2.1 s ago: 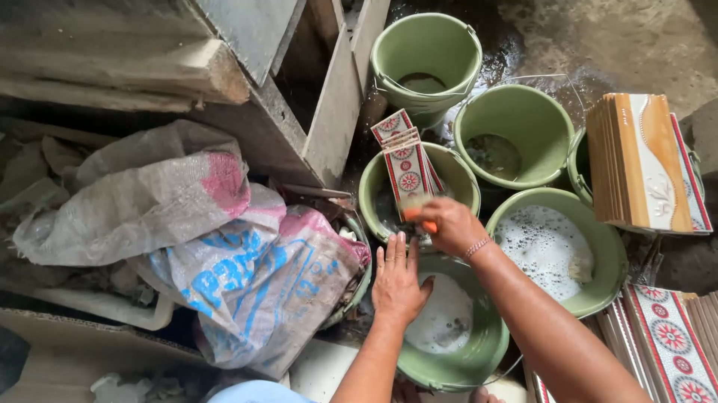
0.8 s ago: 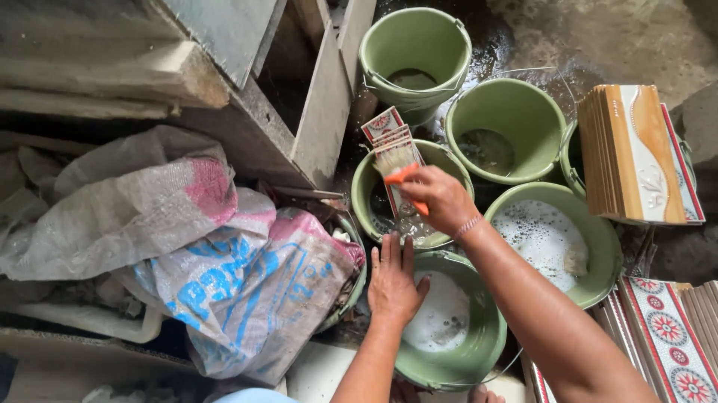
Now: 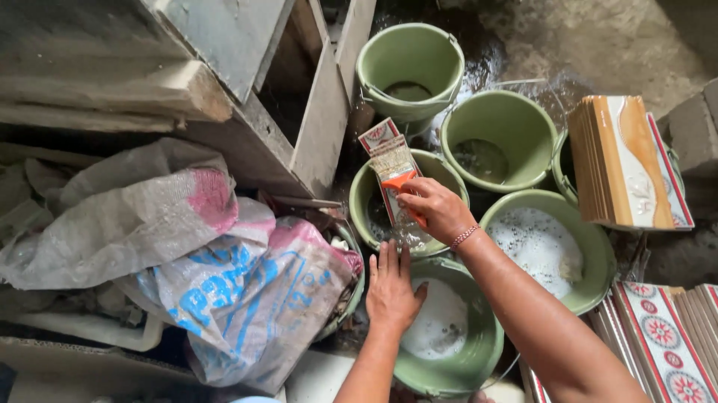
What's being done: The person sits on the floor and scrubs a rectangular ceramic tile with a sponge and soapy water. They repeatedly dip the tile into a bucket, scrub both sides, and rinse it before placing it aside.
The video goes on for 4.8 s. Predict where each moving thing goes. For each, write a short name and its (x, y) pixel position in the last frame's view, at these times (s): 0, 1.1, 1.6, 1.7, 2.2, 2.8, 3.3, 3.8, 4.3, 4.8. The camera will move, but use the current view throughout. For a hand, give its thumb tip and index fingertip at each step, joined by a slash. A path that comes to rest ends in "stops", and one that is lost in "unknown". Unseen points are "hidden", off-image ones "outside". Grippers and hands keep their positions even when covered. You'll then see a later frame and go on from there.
orange-handled paintbrush: (401, 182) (435, 187) (450, 208) (451, 209) (449, 211) (457, 210) (429, 230) (393, 184) (413, 243) (395, 153)
red and white patterned ceramic tile: (396, 190) (412, 187) (420, 185) (422, 184) (431, 188) (429, 208) (418, 186) (399, 191) stops
left hand: (425, 287)/(405, 245) (412, 210)/(396, 189) (402, 181)/(386, 171) (405, 183)/(387, 171) (417, 181)/(399, 171) (406, 164)/(407, 164) (405, 175)/(402, 175) (411, 260)/(412, 251) (407, 264)/(409, 254) (407, 268)/(410, 258)
right hand: (409, 202)/(400, 202) (441, 203)/(438, 193) (459, 220)/(462, 212) (460, 221)/(462, 213) (460, 221)/(463, 213) (480, 221)/(480, 215) (438, 236)/(440, 231) (400, 189)/(399, 186) (419, 249)/(420, 250) (405, 170)/(399, 168)

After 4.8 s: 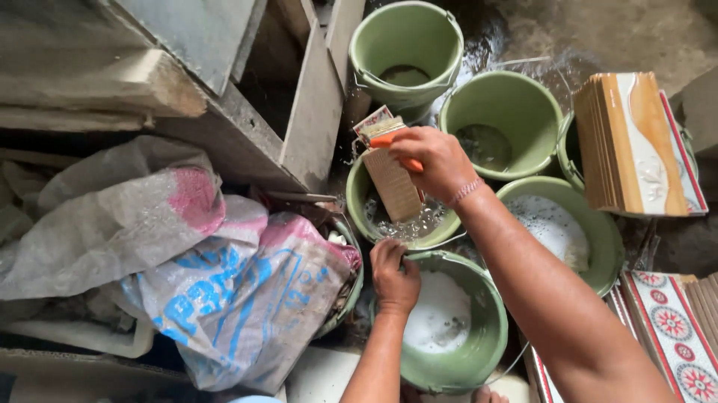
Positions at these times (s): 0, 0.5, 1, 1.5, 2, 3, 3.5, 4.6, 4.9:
orange-handled paintbrush: (389, 141) (414, 227) (411, 180) (419, 200) stops
red and white patterned ceramic tile: (393, 182) (393, 182) (393, 182) (404, 180) (469, 220) (425, 290) (430, 300) stops
gray scrubbing sponge: hidden hidden hidden hidden hidden (427, 316) (424, 342) (449, 263) (476, 267)
left hand: (404, 260)/(407, 250) (405, 258)/(407, 249) (389, 222)/(392, 203) (381, 143)/(381, 152) (439, 207)/(445, 205) (368, 305)/(362, 290) (399, 317)/(391, 303) (412, 321)/(400, 299) (415, 319)/(402, 297)
right hand: (399, 159)/(392, 157) (413, 233)/(412, 229) (426, 189)/(419, 180) (450, 210)/(457, 182) (518, 196)/(454, 219) (416, 339)/(421, 331) (430, 359)/(419, 339) (441, 280)/(439, 264) (469, 294)/(469, 275)

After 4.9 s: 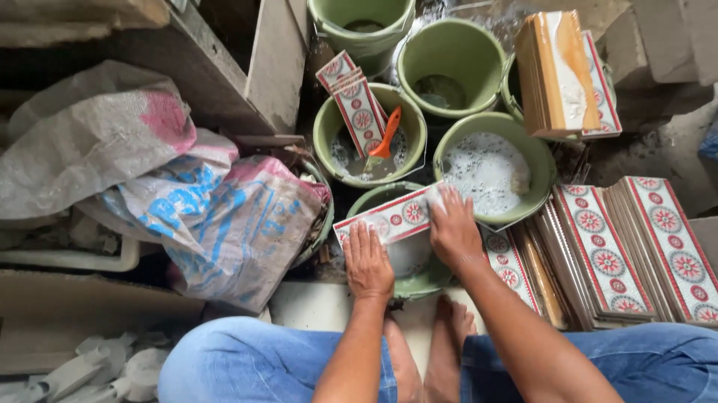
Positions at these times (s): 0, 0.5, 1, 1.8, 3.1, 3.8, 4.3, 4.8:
red and white patterned ceramic tile: (395, 219) (394, 221) (398, 218) (397, 216) (399, 223) (397, 229) (407, 228) (413, 234)
gray scrubbing sponge: (436, 196) (421, 191) (381, 209) (374, 212) (382, 213) (432, 191) (444, 202) (439, 187)
right hand: (431, 220)/(430, 204) (416, 207)/(416, 193) (367, 232)/(371, 209) (366, 230)/(368, 213) (379, 236)/(376, 218) (428, 208)/(428, 188) (439, 224)/(438, 201) (451, 211)/(438, 185)

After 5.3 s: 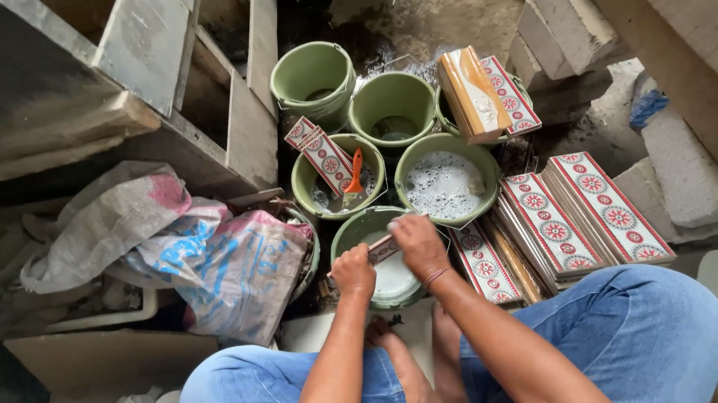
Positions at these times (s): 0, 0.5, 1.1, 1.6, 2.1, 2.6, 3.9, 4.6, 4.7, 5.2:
red and white patterned ceramic tile: (380, 251) (379, 243) (378, 249) (383, 247) (392, 227) (391, 249) (377, 248) (382, 246) (376, 244) (385, 249)
gray scrubbing sponge: (396, 225) (374, 239) (385, 235) (402, 218) (406, 190) (407, 209) (375, 238) (391, 226) (367, 241) (400, 238)
left hand: (365, 260)/(365, 256) (360, 257)/(364, 255) (368, 263)/(366, 255) (372, 259)/(366, 254) (382, 243)/(375, 241) (382, 251)/(387, 245) (384, 256)/(387, 251) (387, 252)/(385, 244) (375, 255)/(377, 252) (381, 257)/(388, 245)
right hand: (400, 231)/(391, 227) (383, 251)/(368, 244) (393, 240)/(378, 236) (413, 229)/(396, 220) (412, 201)/(402, 192) (409, 206)/(401, 204) (385, 248)/(382, 239) (401, 238)/(400, 228) (375, 254)/(375, 242) (395, 239)/(397, 238)

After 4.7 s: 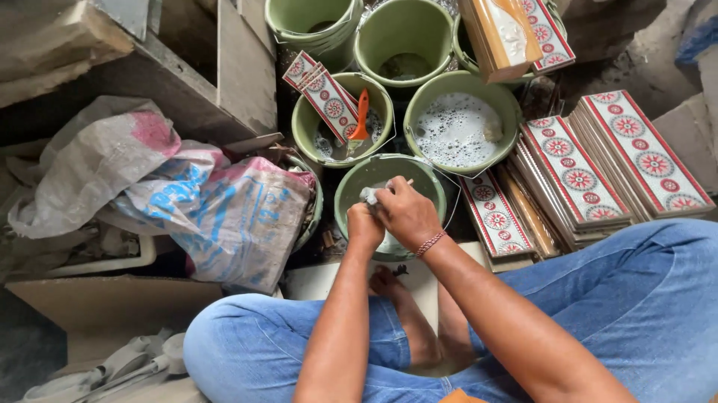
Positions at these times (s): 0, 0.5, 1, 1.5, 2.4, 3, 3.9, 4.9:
red and white patterned ceramic tile: (381, 200) (391, 205) (383, 199) (379, 201) (398, 188) (397, 183) (389, 172) (378, 192)
gray scrubbing sponge: (371, 196) (407, 194) (393, 181) (401, 175) (414, 164) (369, 188) (467, 135) (379, 176)
left hand: (380, 211)/(383, 208) (386, 214)/(394, 201) (392, 199)/(379, 188) (370, 212)/(368, 202) (369, 210)/(364, 205) (358, 212)/(354, 203) (340, 204)/(327, 196) (385, 192)/(388, 191)
right hand: (380, 209)/(380, 197) (402, 195)/(404, 194) (401, 187)/(393, 183) (406, 183)/(402, 180) (427, 175)/(413, 174) (381, 194)/(367, 189) (476, 129)/(467, 122) (385, 180)/(370, 167)

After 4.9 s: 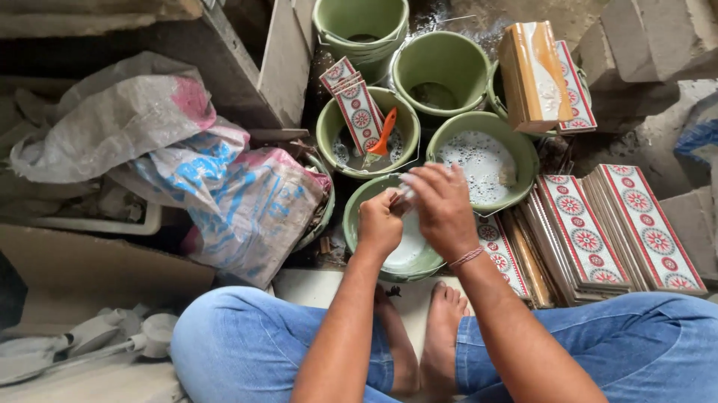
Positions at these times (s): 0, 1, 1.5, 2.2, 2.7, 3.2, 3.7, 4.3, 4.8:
red and white patterned ceramic tile: (398, 201) (399, 202) (403, 202) (399, 199) (392, 194) (385, 194) (376, 192) (388, 213) (392, 211)
gray scrubbing sponge: (408, 186) (421, 181) (433, 180) (435, 178) (432, 184) (441, 174) (458, 185) (456, 218) (430, 239)
left hand: (405, 203)/(409, 203) (402, 200)/(406, 200) (409, 201)/(411, 203) (397, 201)/(398, 198) (390, 197)/(385, 188) (367, 192)/(351, 174) (335, 185)/(320, 173) (347, 229)/(353, 222) (362, 230)/(370, 228)
right hand: (412, 191)/(402, 175) (431, 191)/(424, 182) (439, 194)/(431, 185) (440, 189)/(435, 181) (427, 194)/(430, 181) (439, 184)/(440, 170) (453, 194)/(453, 180) (446, 228)/(457, 221) (412, 244)/(415, 246)

